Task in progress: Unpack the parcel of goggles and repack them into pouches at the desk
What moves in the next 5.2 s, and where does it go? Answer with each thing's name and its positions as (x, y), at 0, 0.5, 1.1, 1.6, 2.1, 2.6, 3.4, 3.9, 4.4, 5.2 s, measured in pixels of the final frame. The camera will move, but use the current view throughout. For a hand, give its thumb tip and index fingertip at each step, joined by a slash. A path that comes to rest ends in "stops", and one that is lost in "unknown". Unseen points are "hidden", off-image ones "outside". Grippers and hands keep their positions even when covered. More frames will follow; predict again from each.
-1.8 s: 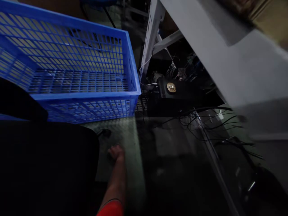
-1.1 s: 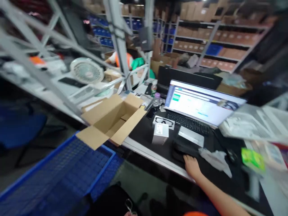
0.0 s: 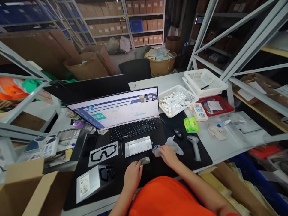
gray pouch with blue drawstring: (158, 150) (154, 166) (138, 183) (132, 187) (130, 181) (129, 186) (138, 172) (130, 179) (126, 177) (107, 177)
left hand: (140, 166)/(141, 163) (149, 179)/(145, 159) (126, 186)/(131, 181) (122, 196)/(128, 186) (121, 192)/(123, 185) (119, 194)/(120, 190) (119, 174)/(130, 170) (122, 176)/(125, 176) (117, 174)/(121, 175) (130, 191)/(128, 164)
right hand: (163, 153)/(158, 150) (157, 169)/(158, 170) (144, 202)/(141, 199) (130, 213)/(128, 205) (132, 198)/(126, 202) (130, 194)/(132, 190) (145, 174)/(148, 171) (142, 185)/(140, 178) (138, 182)/(142, 177) (141, 177)/(143, 176)

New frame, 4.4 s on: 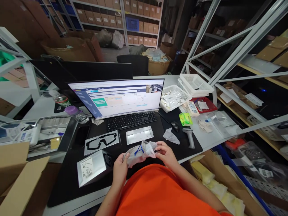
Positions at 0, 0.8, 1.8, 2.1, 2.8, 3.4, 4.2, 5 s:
black sports goggles: hidden (151, 150) (139, 150) (139, 149) (137, 147) (139, 145) (142, 145) (137, 145)
gray pouch with blue drawstring: (140, 152) (124, 150) (133, 147) (135, 144) (135, 143) (136, 142) (123, 150) (123, 150)
white cleaning cloth: (171, 136) (171, 136) (171, 136) (171, 136) (171, 136) (171, 136) (178, 135) (148, 151)
thin clear plastic sleeve: hidden hidden hidden hidden (165, 135) (157, 139) (163, 141) (163, 141)
left hand: (129, 152)/(130, 155) (147, 162)/(143, 140) (134, 149)/(132, 151) (135, 146)/(133, 148) (131, 145)/(128, 147) (130, 144)/(128, 146) (144, 148)/(142, 142) (145, 154)/(147, 148)
right hand: (154, 154)/(155, 152) (160, 146)/(160, 148) (147, 149)/(150, 146) (157, 146)/(161, 140) (162, 137)/(163, 142) (162, 141)/(159, 139) (183, 131)/(181, 133) (150, 141)/(156, 142)

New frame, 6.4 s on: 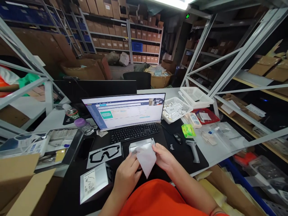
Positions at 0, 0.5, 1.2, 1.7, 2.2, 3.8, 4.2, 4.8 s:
black sports goggles: (143, 157) (148, 164) (148, 168) (153, 167) (147, 166) (144, 162) (146, 162) (149, 166)
white cleaning cloth: (146, 158) (165, 155) (164, 158) (174, 150) (151, 169) (146, 181) (146, 184) (153, 175)
left hand: (138, 164)/(143, 159) (133, 167)/(141, 168) (139, 167)/(141, 169) (142, 167)/(146, 169) (139, 170)/(145, 172) (139, 168)/(142, 173) (139, 169)/(143, 173) (139, 172)/(145, 153)
right hand: (154, 145)/(161, 151) (166, 161)/(178, 166) (167, 156)/(182, 159) (177, 137)/(182, 133) (156, 180)/(156, 183) (146, 175)/(154, 173) (145, 175)/(154, 174) (156, 175)/(169, 167)

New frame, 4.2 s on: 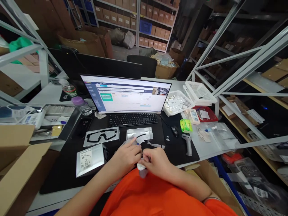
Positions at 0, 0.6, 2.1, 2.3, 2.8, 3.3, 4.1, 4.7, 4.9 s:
black sports goggles: (144, 149) (147, 153) (142, 142) (144, 147) (142, 146) (142, 151) (143, 151) (143, 152) (148, 150)
white cleaning cloth: (143, 169) (151, 162) (142, 151) (148, 137) (146, 135) (150, 142) (155, 165) stops
left hand: (137, 154)/(140, 159) (136, 157)/(144, 140) (142, 150)/(137, 139) (143, 151)/(142, 136) (139, 149)/(141, 133) (136, 153)/(148, 146) (138, 154)/(146, 147) (139, 154)/(145, 150) (148, 152)/(149, 151)
right hand: (142, 161)/(152, 161) (154, 163)/(167, 157) (138, 149)/(153, 151) (149, 132)/(160, 138) (148, 130)/(159, 136) (149, 149)/(162, 152) (157, 166)/(167, 159) (156, 169)/(165, 158) (149, 154)/(159, 153)

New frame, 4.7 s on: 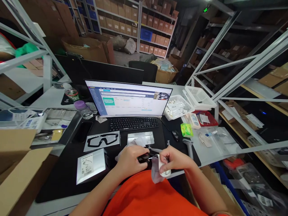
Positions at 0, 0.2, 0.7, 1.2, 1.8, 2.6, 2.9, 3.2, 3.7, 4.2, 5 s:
black sports goggles: (146, 158) (151, 156) (150, 155) (153, 157) (152, 158) (148, 151) (146, 146) (150, 153) (150, 154) (153, 168) (151, 169)
white cleaning cloth: (159, 169) (159, 170) (157, 168) (156, 155) (158, 146) (152, 142) (150, 148) (153, 141) (179, 132) (158, 175) (161, 178)
left hand: (142, 160)/(148, 155) (151, 158)/(153, 157) (149, 155)/(153, 154) (153, 161)/(151, 146) (151, 156)/(153, 154) (151, 151)/(151, 150) (147, 150)/(148, 149) (150, 156)/(151, 155) (142, 158)/(147, 157) (150, 169)/(151, 169) (148, 171)/(151, 174)
right hand: (160, 175)/(169, 164) (152, 159)/(162, 159) (152, 163)/(162, 160) (155, 154)/(163, 157) (158, 141)/(165, 146) (152, 136)/(162, 144) (148, 142)/(159, 152) (155, 133)/(164, 142) (181, 134)/(188, 144) (152, 172)/(158, 167) (157, 185)/(166, 173)

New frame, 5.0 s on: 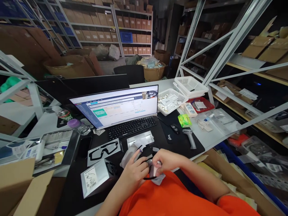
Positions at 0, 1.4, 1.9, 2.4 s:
black sports goggles: (148, 166) (143, 159) (136, 158) (142, 156)
white cleaning cloth: (157, 172) (146, 175) (152, 157) (142, 160)
left hand: (144, 169)/(148, 171) (142, 164)/(146, 160) (130, 163)/(135, 160) (138, 161)/(141, 158)
right hand: (154, 179)/(162, 167) (146, 174)/(153, 162) (156, 152)/(161, 149) (140, 163)/(147, 153)

